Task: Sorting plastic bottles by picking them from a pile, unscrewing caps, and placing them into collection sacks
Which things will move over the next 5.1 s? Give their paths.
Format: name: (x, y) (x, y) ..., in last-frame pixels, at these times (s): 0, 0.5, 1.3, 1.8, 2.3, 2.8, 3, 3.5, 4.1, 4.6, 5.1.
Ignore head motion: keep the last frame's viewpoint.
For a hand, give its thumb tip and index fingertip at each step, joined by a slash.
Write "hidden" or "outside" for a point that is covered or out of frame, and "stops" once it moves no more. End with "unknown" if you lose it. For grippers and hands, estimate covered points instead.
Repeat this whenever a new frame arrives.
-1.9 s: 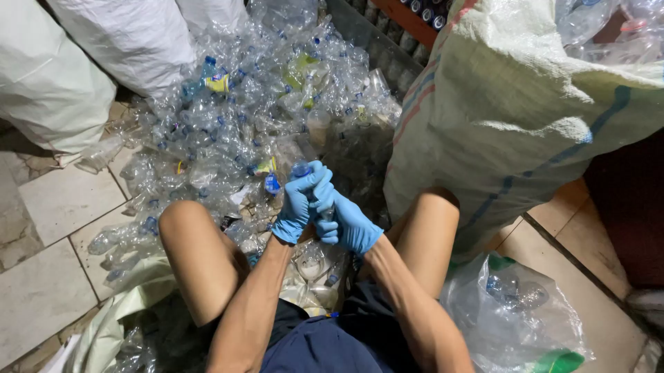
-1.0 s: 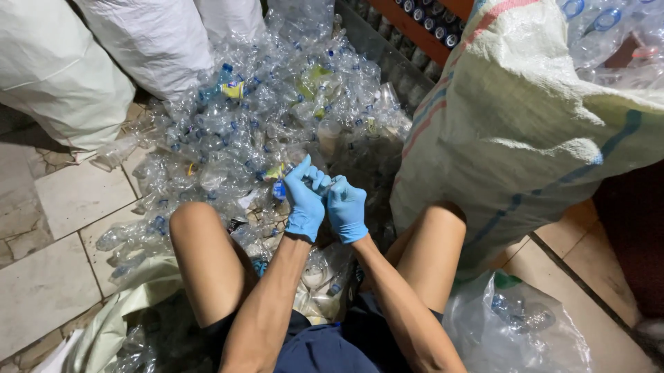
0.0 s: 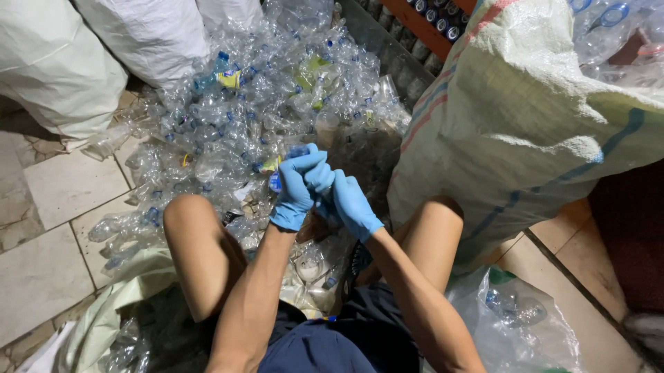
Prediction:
clear plastic bottle with blue neck ring: (315, 182) (320, 178) (318, 213) (293, 207) (157, 303) hidden hidden hidden hidden hidden hidden
clear plastic bottle with blue neck ring: hidden hidden hidden hidden hidden hidden hidden hidden hidden (290, 126) (307, 108)
left hand: (320, 154)/(309, 168) (306, 145)/(299, 163) (325, 176)/(319, 194) (270, 173)/(265, 189) (167, 283)/(167, 291) (164, 302)/(140, 309) (156, 299)/(138, 312) (181, 160)/(184, 170) (302, 184)/(289, 187) (297, 185)/(285, 185) (294, 147)/(284, 172)
right hand: (335, 165)/(334, 182) (324, 180)/(327, 163) (325, 201)/(325, 222) (310, 191)/(310, 217) (351, 193)/(361, 199) (353, 208)/(364, 212) (353, 209)/(362, 212) (335, 202)/(343, 207) (292, 149)/(298, 150) (289, 135)/(290, 134) (303, 119)/(307, 114)

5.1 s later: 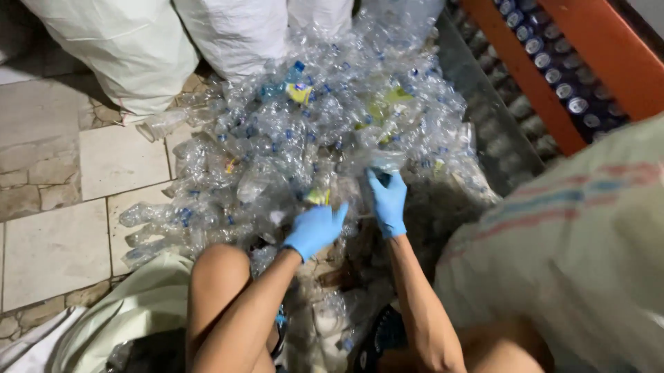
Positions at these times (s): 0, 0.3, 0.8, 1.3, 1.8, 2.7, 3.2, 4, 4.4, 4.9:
clear plastic bottle with blue neck ring: (378, 162) (382, 225) (398, 353) (375, 307) (377, 334) (385, 370) (349, 291) (348, 336) outside (357, 365)
left hand: (350, 207)/(329, 225) (354, 188)/(368, 188) (406, 323)/(407, 304) (406, 282)/(396, 283) (401, 289)/(384, 308) outside (361, 265)/(361, 279) (376, 306)/(356, 331) outside outside
right hand: (369, 174)/(374, 167) (377, 234)/(388, 224) (401, 370)/(356, 370) (346, 327)/(349, 329) (355, 365)/(365, 344) outside (337, 310)/(340, 308) (335, 334)/(338, 337) outside (378, 330)/outside

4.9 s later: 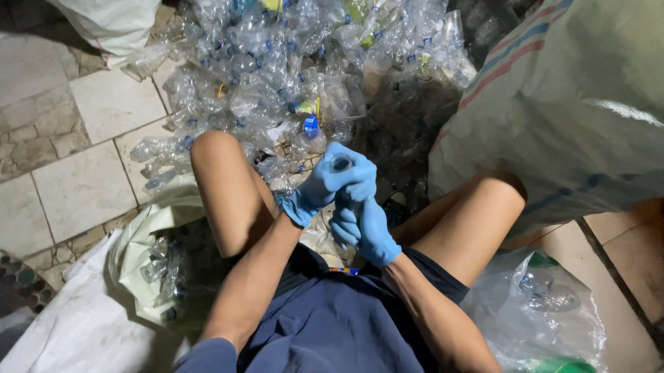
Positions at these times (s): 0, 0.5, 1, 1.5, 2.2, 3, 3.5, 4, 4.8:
clear plastic bottle with blue neck ring: (348, 195) (354, 172) (348, 168) (315, 143) (171, 275) (161, 242) hidden hidden hidden
left hand: (371, 176)/(355, 190) (353, 144)/(359, 160) (334, 144)/(335, 152) (310, 117)/(335, 125) (175, 255)/(186, 256) (158, 234)/(157, 240) (134, 248)/(151, 253) (289, 87)/(282, 105) (310, 113)/(295, 120)
right hand: (366, 180)/(358, 216) (368, 170)/(368, 179) (351, 164)/(361, 168) (321, 128)/(322, 155) (384, 173)/(393, 170) (381, 161)/(376, 170) (377, 154)/(375, 164) (358, 126)/(358, 134) (280, 107)/(292, 93)

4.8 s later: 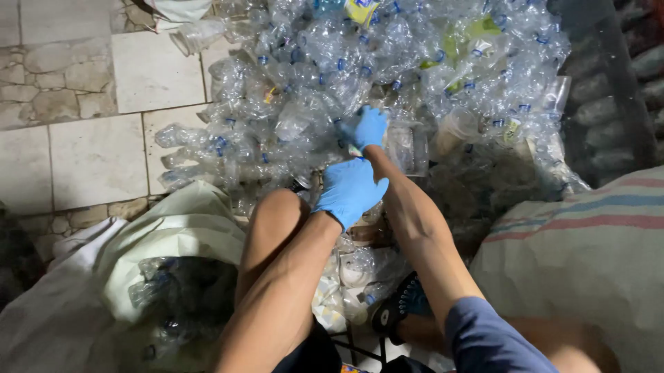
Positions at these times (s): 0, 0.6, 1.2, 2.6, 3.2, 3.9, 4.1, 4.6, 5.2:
clear plastic bottle with blue neck ring: (355, 120) (432, 254) outside outside (439, 335) (401, 256) (402, 261) outside (414, 306)
left hand: (385, 180)/(362, 177) (479, 208)/(467, 213) outside outside (471, 289)/(467, 314) (393, 220)/(395, 229) (396, 217)/(405, 232) outside (407, 246)/(422, 285)
right hand: (340, 128)/(358, 115) (399, 286)/(410, 256) (444, 358)/(432, 325) (495, 347)/(444, 343) (485, 309)/(430, 346) (411, 257)/(415, 270) (419, 261)/(408, 272) (424, 369)/outside (445, 301)/(418, 325)

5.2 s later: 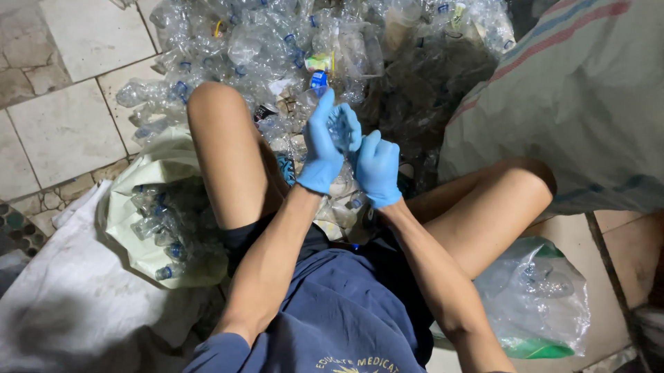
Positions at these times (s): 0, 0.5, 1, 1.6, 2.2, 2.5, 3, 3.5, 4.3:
clear plastic bottle with blue neck ring: (349, 143) (347, 141) (347, 148) (355, 157) (170, 174) (170, 216) (173, 202) hidden hidden
left hand: (327, 87)/(351, 122) (308, 116)/(332, 117) (356, 118)/(348, 139) (358, 172)/(343, 160) (176, 171)/(177, 167) (160, 235)/(176, 245) (182, 200)/(176, 217) (132, 132)/(156, 155) outside
right hand: (372, 130)/(358, 161) (358, 130)/(360, 150) (367, 118)/(360, 150) (372, 122)/(366, 134) (437, 69)/(435, 94) (433, 74)/(430, 92) (412, 76)/(405, 102) (421, 85)/(423, 108) (383, 94)/(396, 103)

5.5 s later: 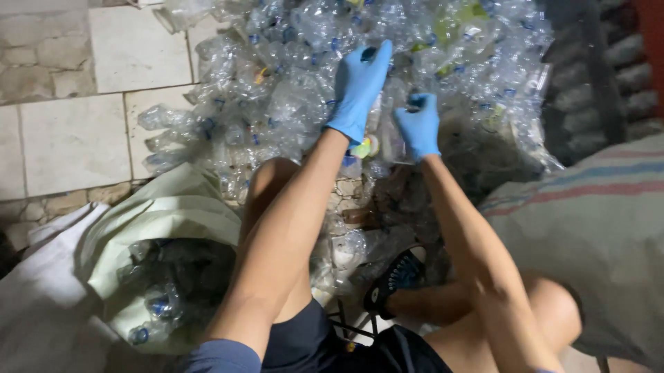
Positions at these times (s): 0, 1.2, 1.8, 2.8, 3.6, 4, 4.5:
clear plastic bottle with pale neck: (399, 102) (439, 153) (437, 171) (434, 150) (448, 177) (444, 149) (438, 144)
left hand: (386, 47)/(386, 60) (435, 70)/(408, 107) (459, 94)/(432, 123) (419, 90)/(417, 109) (498, 129)/(454, 158) (433, 93)/(421, 113) (416, 110)/(419, 127)
right hand: (398, 109)/(412, 101) (454, 170)/(441, 175) (451, 158)/(436, 194) (451, 160)/(465, 141) (444, 159)/(439, 168) (481, 152)/(467, 156) (458, 151)/(467, 152)

